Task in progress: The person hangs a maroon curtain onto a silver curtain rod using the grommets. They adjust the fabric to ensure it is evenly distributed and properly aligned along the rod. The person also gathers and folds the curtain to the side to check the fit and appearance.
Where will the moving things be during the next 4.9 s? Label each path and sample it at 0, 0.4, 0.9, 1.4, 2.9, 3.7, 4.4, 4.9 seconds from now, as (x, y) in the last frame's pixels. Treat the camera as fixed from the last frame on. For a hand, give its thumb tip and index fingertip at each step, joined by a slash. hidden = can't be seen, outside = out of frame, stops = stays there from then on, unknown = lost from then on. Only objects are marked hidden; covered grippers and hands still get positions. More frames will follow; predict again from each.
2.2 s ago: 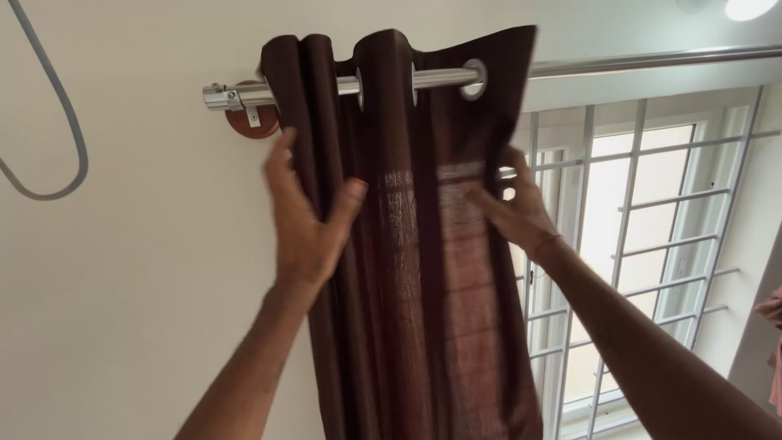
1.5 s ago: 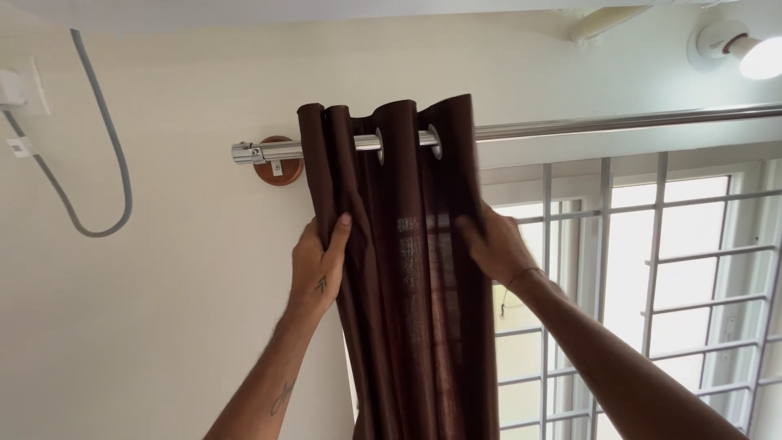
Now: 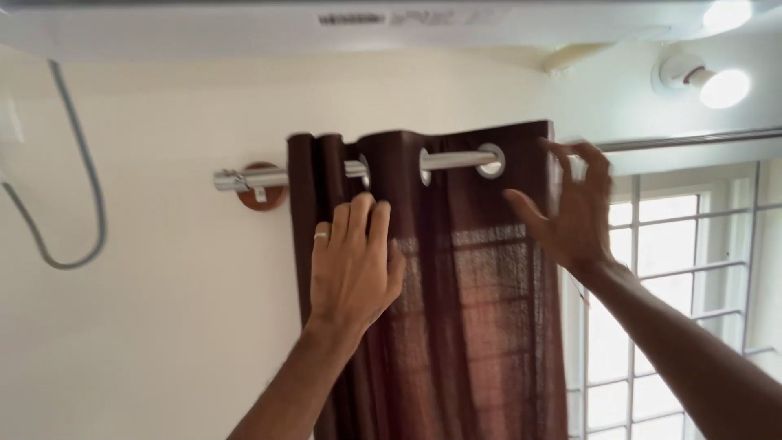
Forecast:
maroon grommet curtain: (428, 293) (430, 290) (436, 283) (444, 259) (483, 245) (556, 245) (563, 245) (529, 245)
left hand: (390, 243)/(377, 204) (421, 221)/(365, 198) (395, 225)/(393, 254) (445, 203)/(424, 209) (525, 193)/(471, 179) (622, 182)/(540, 153) (494, 183)/(437, 167) (379, 204)/(341, 180)
right hand: (511, 194)/(548, 142) (522, 205)/(511, 160) (528, 202)/(510, 153) (539, 188)/(535, 149) (588, 166)/(597, 124) (631, 160)/(649, 113) (635, 158)/(653, 123) (631, 158)/(646, 124)

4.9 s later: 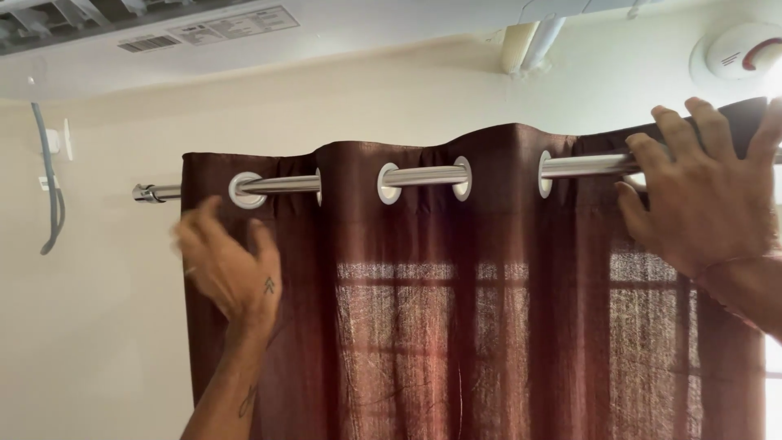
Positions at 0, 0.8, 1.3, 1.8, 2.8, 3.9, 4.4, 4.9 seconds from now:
maroon grommet curtain: (470, 293) (467, 299) (435, 299) (437, 298) (437, 301) (445, 284) (548, 281) (548, 281)
left hand: (259, 227)/(209, 200) (182, 228)/(210, 244) (137, 249)/(140, 247) (203, 192)/(169, 176) (348, 195)/(314, 150) (642, 271)/(620, 216) outside outside
right hand: (626, 188)/(649, 139) (641, 188)/(660, 143) (611, 194)/(625, 146) (618, 189)/(635, 142) (654, 192)/(670, 133) outside/(775, 207) outside outside

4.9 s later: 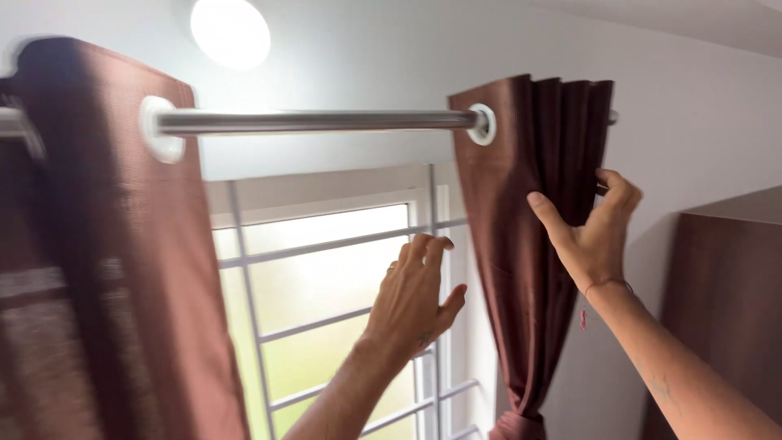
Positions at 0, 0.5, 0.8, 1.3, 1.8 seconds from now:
maroon grommet curtain: (532, 251) (533, 255) (530, 273) (516, 314) (511, 327)
left hand: (461, 289)/(445, 247) (538, 325)/(473, 259) (557, 359)/(490, 295) outside/(511, 397) outside/(510, 426)
right hand: (538, 201)/(599, 175) (541, 243)/(545, 237) (535, 274)/(535, 270) (515, 384)/(515, 383) outside/(526, 401)

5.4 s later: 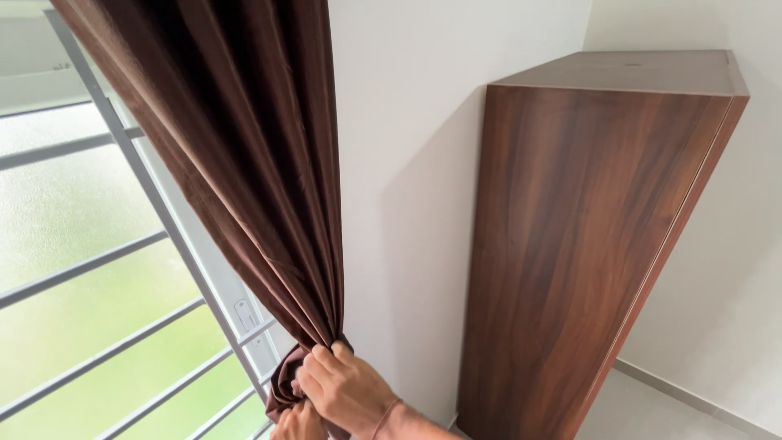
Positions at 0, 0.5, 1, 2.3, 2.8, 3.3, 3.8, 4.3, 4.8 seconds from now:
maroon grommet curtain: (263, 196) (294, 222) (297, 239) (303, 263) (307, 268) (292, 312) (306, 296) (299, 255) (239, 170)
left hand: (318, 417)/(309, 414) (303, 401)/(293, 403) (257, 370)/(263, 366) (288, 398)/(280, 400) (281, 388)/(272, 399) (302, 410)/(295, 411) (332, 417)/(326, 399) (344, 359)/(328, 320) (156, 220)/(114, 179)
right hand: (303, 385)/(308, 372) (344, 395)/(337, 379) (375, 379)/(365, 382) (349, 387)/(342, 379) (404, 403)/(393, 402) outside/(430, 438) outside (326, 301)/(324, 293) (319, 213)/(328, 207)

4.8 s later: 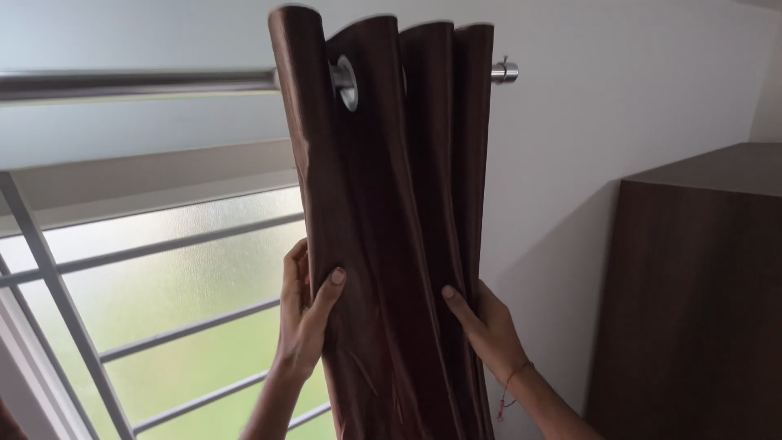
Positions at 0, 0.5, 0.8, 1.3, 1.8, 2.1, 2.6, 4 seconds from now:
maroon grommet curtain: (393, 244) (389, 227) (365, 228) (345, 208) (368, 188) (374, 199) (355, 198) (323, 220)
left hand: (341, 275)/(315, 242) (274, 187)/(290, 189) (192, 160)/(218, 169) (145, 139)/(156, 148) (281, 137)/(159, 87) (297, 180)/(295, 147) (274, 146)/(265, 101) (51, 170)/outside
right hand: (449, 287)/(452, 282) (481, 165)/(471, 175) (504, 125)/(492, 137) (489, 119)/(509, 127) (489, 102)/(493, 70) (452, 121)/(457, 84) unknown

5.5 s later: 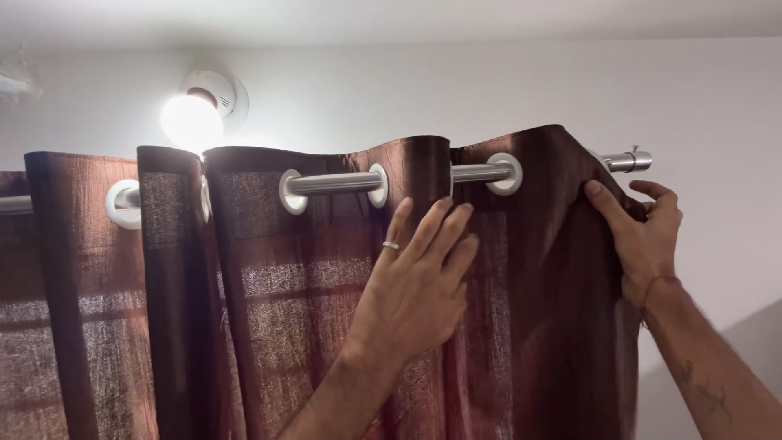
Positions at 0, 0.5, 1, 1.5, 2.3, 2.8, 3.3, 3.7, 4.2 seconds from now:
maroon grommet curtain: (73, 306) (73, 306) (73, 306) (73, 306) (73, 306) (73, 306) outside outside outside
maroon grommet curtain: (397, 299) (421, 321) (421, 321) (421, 321) (386, 316) (389, 305) (401, 346) (379, 383) (367, 384)
left hand: (461, 282)/(462, 233) (481, 277)/(455, 190) (332, 317)/(304, 267) (253, 350)/(120, 262) (227, 384)/(155, 298) (217, 359)/(220, 362) (165, 392)/(162, 357) outside outside
right hand: (590, 186)/(630, 185) (538, 204)/(554, 163) (381, 269)/(381, 227) (227, 296)/(262, 250) (131, 288)/(245, 233) (178, 278)/(248, 220) (167, 278)/(223, 267) (89, 272)/(163, 251) (66, 274)/(200, 241)

